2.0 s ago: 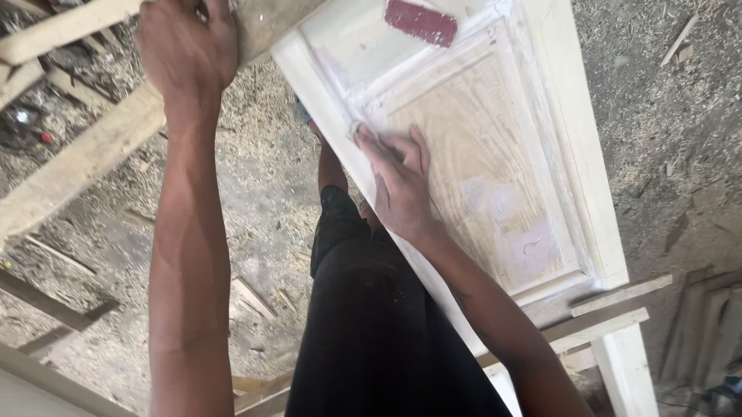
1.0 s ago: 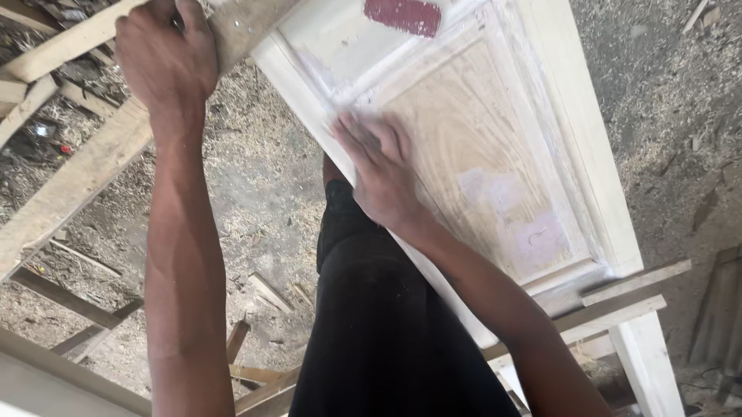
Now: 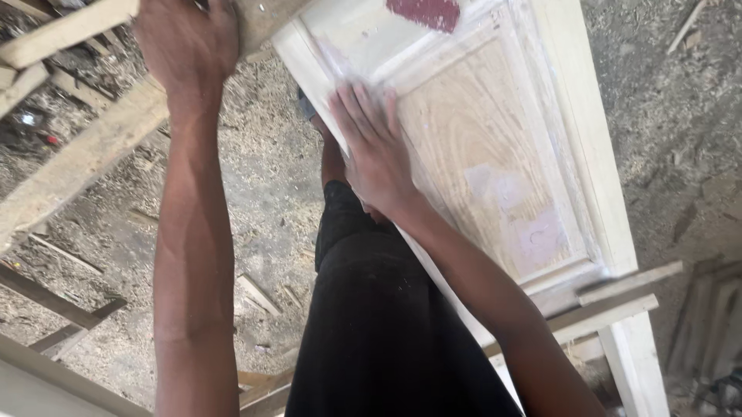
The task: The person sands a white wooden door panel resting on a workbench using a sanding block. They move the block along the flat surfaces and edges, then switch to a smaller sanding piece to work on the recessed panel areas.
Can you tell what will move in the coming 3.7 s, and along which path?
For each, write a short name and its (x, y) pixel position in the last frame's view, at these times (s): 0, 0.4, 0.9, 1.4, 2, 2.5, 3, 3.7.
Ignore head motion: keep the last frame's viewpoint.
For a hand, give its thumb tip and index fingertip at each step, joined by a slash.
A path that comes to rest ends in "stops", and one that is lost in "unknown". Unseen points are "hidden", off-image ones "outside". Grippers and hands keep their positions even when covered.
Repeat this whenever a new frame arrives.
small folded sandpaper piece: (341, 91) (322, 71) (327, 92) (302, 54) (315, 109) (316, 71) (348, 114) (361, 121)
right hand: (355, 145)/(341, 103) (344, 128)/(325, 85) (349, 141)/(320, 92) (335, 114)/(301, 60) (341, 147)/(308, 101) (344, 138)/(317, 89) (361, 155)/(348, 117) (375, 152)/(357, 119)

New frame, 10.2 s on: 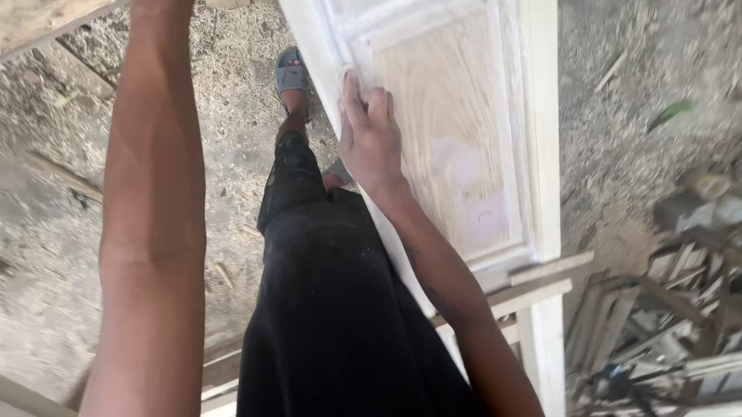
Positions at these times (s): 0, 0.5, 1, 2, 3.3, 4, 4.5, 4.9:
small folded sandpaper piece: (349, 74) (369, 118) (396, 203) (387, 182) (399, 195) (396, 180) (396, 201) (363, 136)
right hand: (344, 111)/(350, 78) (360, 147)/(366, 121) (390, 219)/(393, 203) (374, 195)/(385, 175) (384, 221)/(397, 195) (400, 206)/(389, 186) (381, 236)/(391, 199) (352, 175)/(365, 129)

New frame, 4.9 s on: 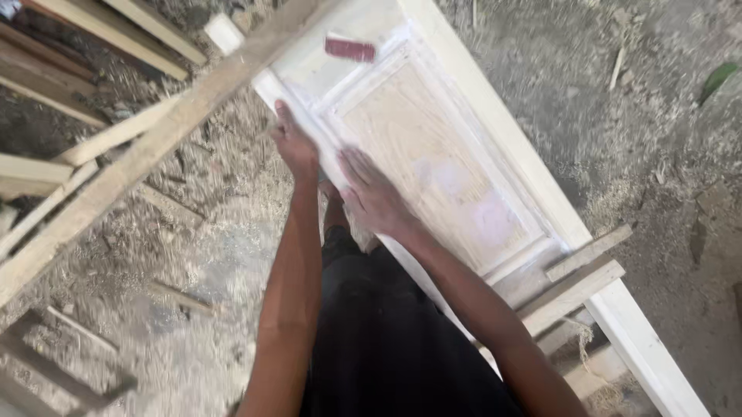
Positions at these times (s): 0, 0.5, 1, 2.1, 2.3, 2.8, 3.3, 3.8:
small folded sandpaper piece: (345, 153) (329, 107) (328, 117) (461, 280) (489, 284) (545, 289) (530, 276) (531, 242)
left hand: (278, 94)/(289, 100) (286, 83)/(276, 99) (279, 80)/(301, 121) (410, 211)/(407, 199) (444, 268)/(448, 255) (456, 281)/(454, 275) (519, 227)/(534, 218) (591, 215)/(599, 184)
right hand: (346, 186)/(346, 147) (325, 171)/(327, 115) (318, 169)/(323, 118) (465, 301)/(454, 277) (494, 294)/(495, 278) (548, 296)/(557, 288) (517, 279)/(533, 280) (492, 262)/(537, 251)

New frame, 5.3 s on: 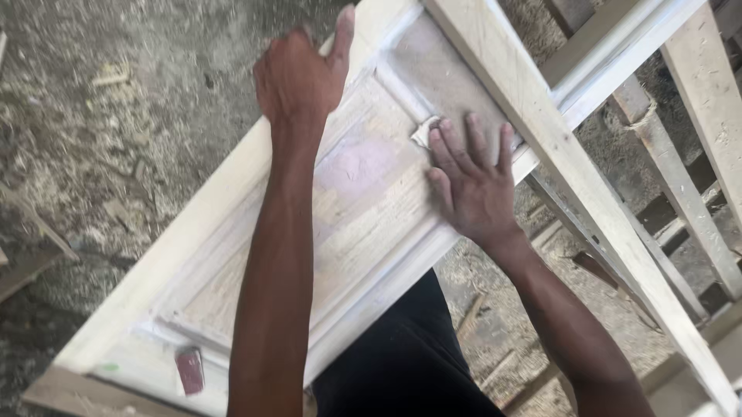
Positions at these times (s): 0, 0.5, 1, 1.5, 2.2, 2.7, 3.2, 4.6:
small folded sandpaper piece: (427, 133) (406, 139) (380, 109) (403, 143) (417, 134) (403, 119) (394, 116) (398, 108)
left hand: (355, 22)/(321, 75) (351, 21)/(314, 64) (345, 13)/(309, 47) (364, 111)/(349, 103) (420, 153)/(413, 141) (502, 142)/(421, 135) (487, 115)/(410, 106) (502, 156)/(469, 111)
right hand: (430, 167)/(433, 125) (417, 151)/(413, 139) (396, 162)/(391, 122) (414, 140)/(398, 118) (438, 161)/(416, 129) (418, 150)/(401, 106) (421, 166)/(400, 128) (445, 153)/(439, 127)

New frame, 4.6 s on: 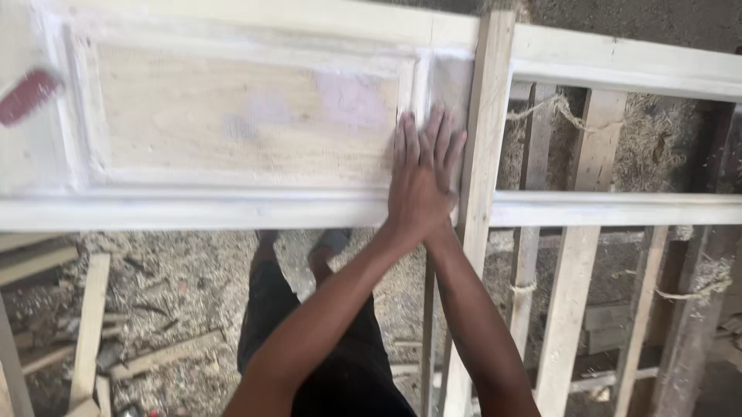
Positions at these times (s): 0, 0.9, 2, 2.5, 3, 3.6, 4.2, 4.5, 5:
small folded sandpaper piece: (407, 115) (412, 118) (410, 125) (407, 104) (404, 82) (397, 136) (402, 108) (414, 139) (408, 112)
left hand: (447, 184)/(457, 123) (463, 163)/(445, 97) (454, 208)/(426, 159) (233, 173)/(229, 170) (231, 184)/(227, 181) (228, 175)/(226, 169) (390, 136)/(406, 105) (407, 127)/(407, 126) (411, 97)/(405, 98)
right hand: (406, 175)/(418, 154) (408, 154)/(411, 118) (398, 186)/(407, 152) (401, 154)/(400, 117) (400, 119)/(409, 86) (407, 135)/(419, 129) (408, 129)/(412, 126) (412, 146)/(422, 144) (414, 117)/(419, 120)

